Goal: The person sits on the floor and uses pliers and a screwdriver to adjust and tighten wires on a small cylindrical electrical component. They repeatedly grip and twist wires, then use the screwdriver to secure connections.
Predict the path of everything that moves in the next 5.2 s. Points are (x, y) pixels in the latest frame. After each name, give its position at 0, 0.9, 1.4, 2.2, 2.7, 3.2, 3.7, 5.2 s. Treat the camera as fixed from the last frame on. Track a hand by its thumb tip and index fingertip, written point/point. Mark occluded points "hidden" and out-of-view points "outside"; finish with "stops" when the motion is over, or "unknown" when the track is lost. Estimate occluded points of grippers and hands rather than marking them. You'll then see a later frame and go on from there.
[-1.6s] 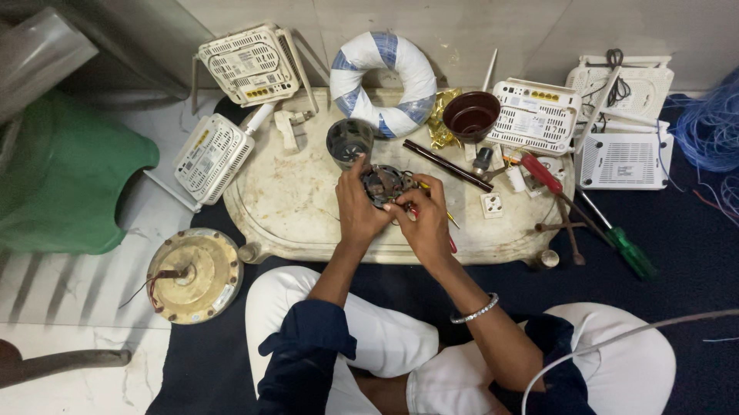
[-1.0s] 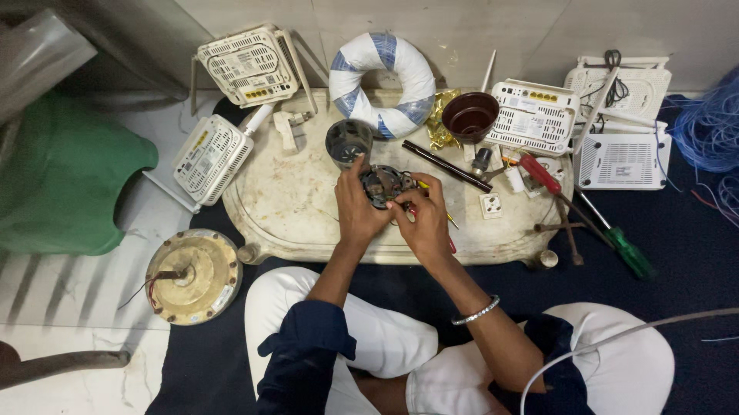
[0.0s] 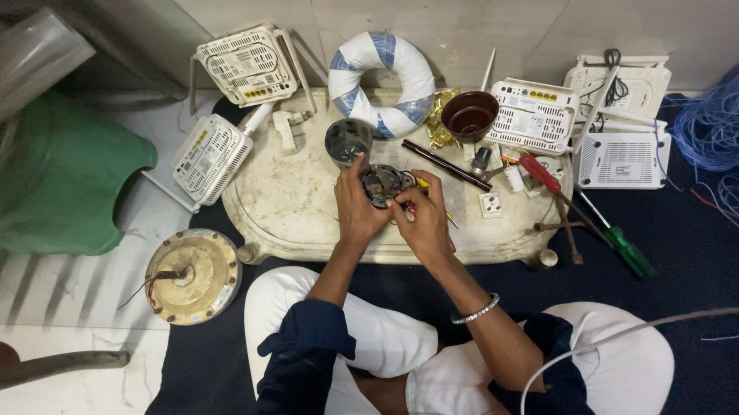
left hand: (391, 200)/(359, 155) (394, 204)/(359, 155) (392, 200)/(359, 154) (390, 203)/(360, 156) (392, 203)/(364, 158) (394, 203)/(385, 184) (392, 205)/(392, 191) (375, 170)/(365, 182)

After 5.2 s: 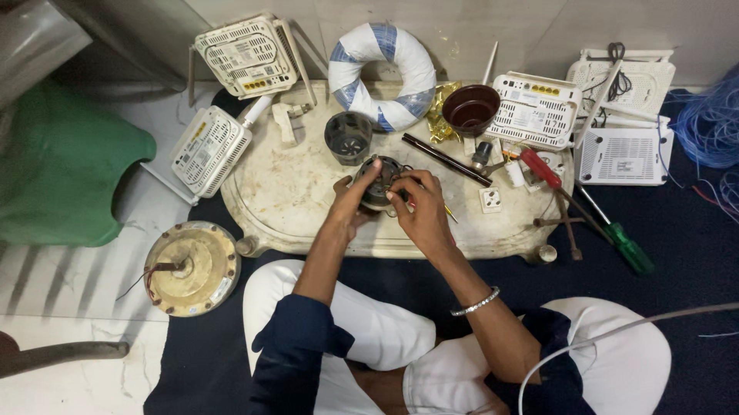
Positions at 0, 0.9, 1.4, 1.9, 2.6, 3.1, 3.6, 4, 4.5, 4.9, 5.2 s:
left hand: (375, 165)/(365, 177) (375, 167)/(382, 185) (377, 169)/(383, 186) (367, 167)/(382, 185) stops

